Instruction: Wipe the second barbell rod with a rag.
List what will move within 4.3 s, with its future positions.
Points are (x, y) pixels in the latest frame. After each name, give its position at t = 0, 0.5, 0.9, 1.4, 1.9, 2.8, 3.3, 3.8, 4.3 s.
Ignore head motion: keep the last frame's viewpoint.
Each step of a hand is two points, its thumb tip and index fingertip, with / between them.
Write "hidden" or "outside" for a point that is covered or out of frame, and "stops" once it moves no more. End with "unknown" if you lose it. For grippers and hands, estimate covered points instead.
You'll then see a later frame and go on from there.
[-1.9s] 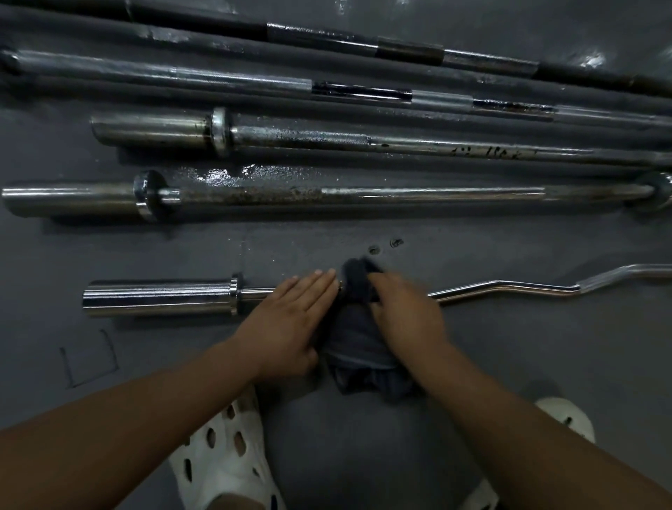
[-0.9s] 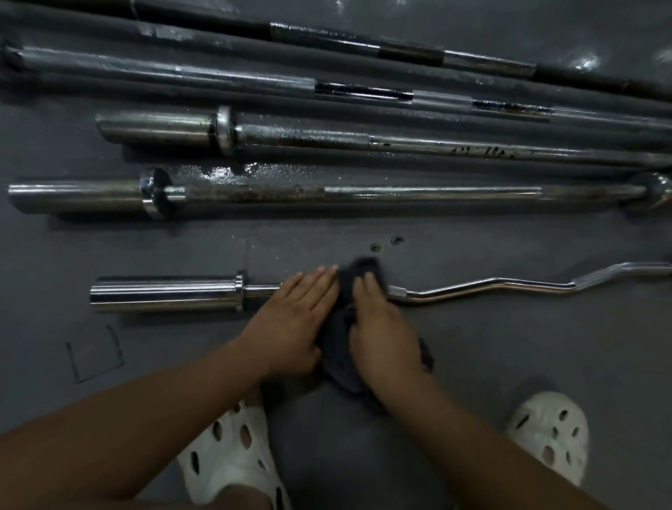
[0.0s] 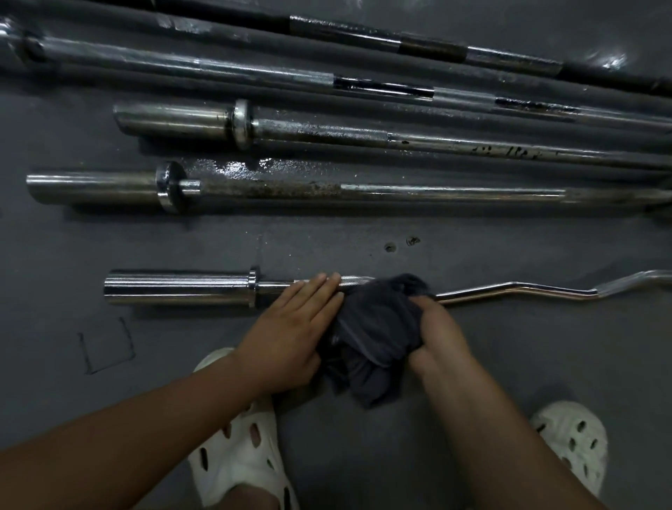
dark navy rag: (375, 334) (358, 332) (331, 329) (324, 339) (281, 364) (300, 346) (377, 340) (405, 352) (432, 370)
left hand: (310, 351)/(333, 294) (300, 342)/(314, 297) (298, 358)/(309, 298) (284, 344)/(296, 287) (259, 312)/(266, 257) (284, 326)/(284, 280) (309, 333)/(325, 292) (321, 332)/(342, 282) (355, 355)/(400, 287)
right hand: (400, 299)/(390, 296) (392, 317)/(391, 277) (351, 323)/(350, 284) (342, 299)/(336, 254) (286, 324)/(267, 279) (309, 331)/(304, 277) (411, 317)/(413, 274) (435, 327)/(426, 288) (459, 358)/(434, 317)

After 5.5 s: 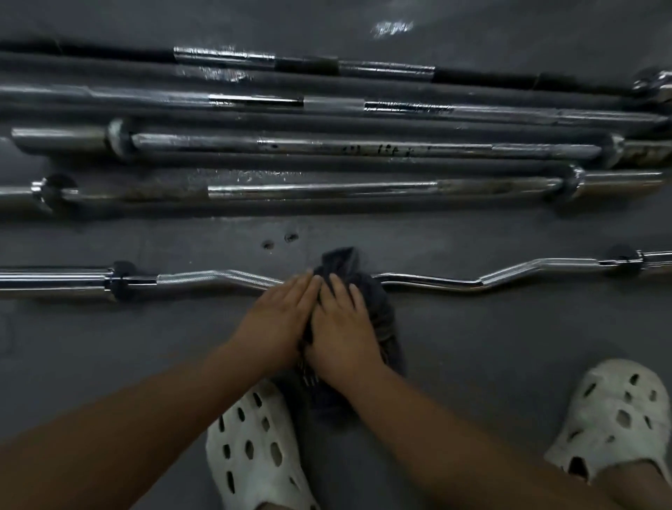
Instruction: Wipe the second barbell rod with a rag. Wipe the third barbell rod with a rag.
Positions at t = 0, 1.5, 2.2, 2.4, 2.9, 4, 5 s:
dark navy rag: (373, 321) (423, 334) (603, 317) outside (609, 326) (572, 333) outside
left hand: (299, 339)/(306, 290) (369, 332)/(381, 285) (493, 351)/(547, 264) (543, 391)/(599, 287) (535, 308)/(552, 251) (534, 340)/(548, 279) (619, 220)/(665, 114)
right hand: (305, 339)/(310, 290) (427, 327)/(417, 279) (610, 339)/(628, 264) outside (624, 317)/(633, 256) (586, 329)/(591, 273) outside

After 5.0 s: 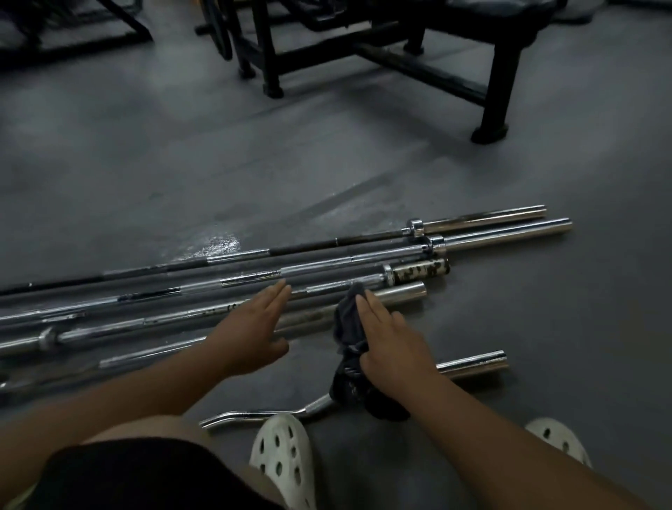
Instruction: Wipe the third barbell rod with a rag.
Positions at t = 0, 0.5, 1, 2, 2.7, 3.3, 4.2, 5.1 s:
dark navy rag: (355, 355) (352, 367) (346, 362) (358, 368) (370, 366) (371, 368) (362, 370) (352, 371)
short straight chrome barbell rod: (152, 352) (152, 352) (210, 335) (238, 344) (237, 343) (235, 349) (229, 350) (229, 351)
left hand: (288, 337)/(289, 279) (278, 344)/(277, 305) (321, 324)/(309, 319) (344, 343)/(340, 329) (345, 337)/(339, 329) (342, 347)/(336, 338) (341, 346)/(338, 337) (345, 349)/(340, 348)
right hand: (365, 347)/(363, 290) (364, 354)/(364, 310) (351, 344)/(350, 307) (366, 354)/(367, 318) (380, 346)/(379, 308) (381, 353)/(380, 313) (373, 351)/(373, 314) (354, 364)/(355, 323)

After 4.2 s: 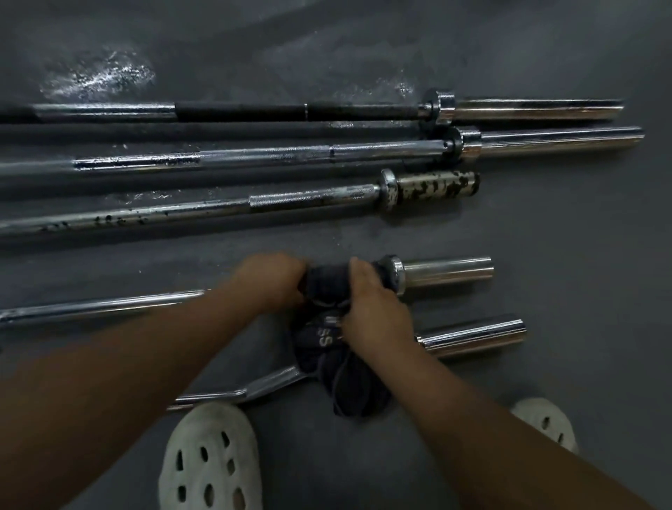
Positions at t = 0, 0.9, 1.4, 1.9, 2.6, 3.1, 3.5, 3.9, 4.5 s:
dark navy rag: (334, 339) (319, 340) (331, 337) (363, 339) (358, 337) (360, 336) (361, 340) (354, 344) (333, 343)
short straight chrome barbell rod: (105, 306) (104, 309) (118, 305) (120, 306) (119, 306) (127, 307) stops
left hand: (304, 295)/(298, 277) (310, 301)/(302, 296) (305, 301)/(298, 283) (317, 306)/(305, 295) (329, 291)/(295, 280) (339, 306)/(311, 290) (326, 296)/(312, 284) (333, 304)/(312, 293) (305, 301)/(301, 285)
right hand: (352, 311)/(358, 254) (323, 329)/(328, 266) (345, 318)/(351, 262) (381, 309)/(391, 272) (374, 325)/(385, 268) (371, 310)/(387, 253) (375, 317)/(402, 256) (368, 347)/(369, 290) (343, 315)/(358, 259)

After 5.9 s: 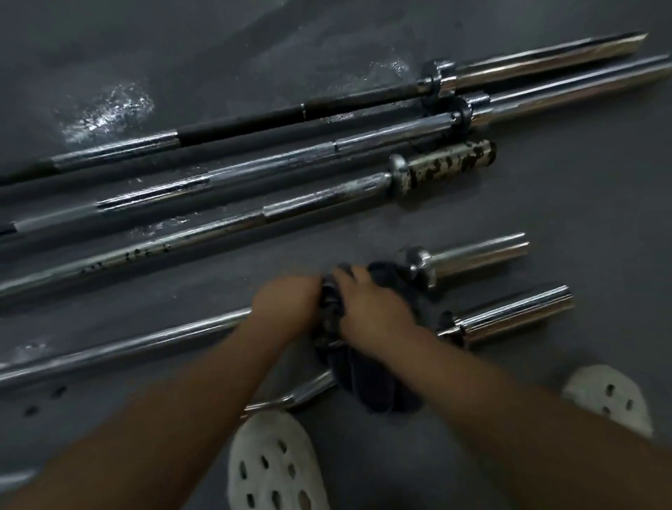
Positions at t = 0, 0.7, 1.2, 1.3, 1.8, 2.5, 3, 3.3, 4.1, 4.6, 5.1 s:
dark navy rag: (362, 352) (363, 351) (357, 345) (361, 348) (353, 357) (345, 342) (345, 355) (338, 360) (338, 349) (362, 339) (376, 335)
short straight chrome barbell rod: (131, 345) (131, 343) (132, 337) (136, 337) (122, 344) (128, 345) (118, 344) (118, 346) (113, 343) (103, 344) (154, 336)
left hand: (319, 306)/(315, 291) (316, 305)/(313, 295) (316, 300)/(302, 281) (305, 314)/(300, 298) (321, 305)/(307, 302) (309, 312)/(301, 303) (309, 306)/(304, 298) (307, 311)/(307, 298) (299, 301)/(283, 282) (284, 314)/(272, 311) (330, 295)/(326, 280)
right hand: (339, 313)/(336, 268) (354, 305)/(345, 257) (353, 307)/(355, 253) (345, 312)/(334, 259) (348, 316)/(342, 260) (350, 323)/(337, 266) (347, 316)/(340, 261) (325, 328)/(316, 270) (344, 312)/(332, 257) (380, 304)/(378, 247) (400, 298)/(408, 246)

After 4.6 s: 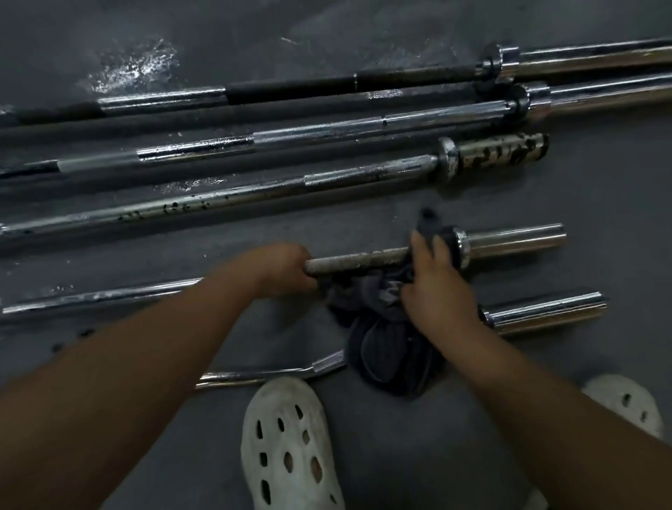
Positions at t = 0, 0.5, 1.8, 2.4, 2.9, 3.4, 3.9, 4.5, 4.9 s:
dark navy rag: (386, 321) (400, 318) (393, 316) (407, 313) (398, 315) (377, 331) (394, 310) (401, 311) (407, 310)
short straight chrome barbell rod: (136, 291) (184, 291) (186, 289) (187, 289) (192, 288) (177, 293) (186, 286) (185, 293) (183, 292)
left hand: (312, 286)/(300, 281) (359, 273)/(356, 258) (330, 279)/(317, 264) (329, 279)/(322, 262) (324, 286)/(317, 268) (327, 282)/(321, 277) (325, 280)/(323, 263) (329, 287)/(321, 271) (337, 288)/(330, 282)
right hand: (409, 289)/(415, 231) (431, 285)/(445, 233) (410, 287)/(404, 232) (440, 280)/(449, 237) (423, 282)/(442, 221) (360, 294)/(354, 249) (433, 265)/(411, 231) (426, 285)/(415, 244) (431, 288)/(420, 246)

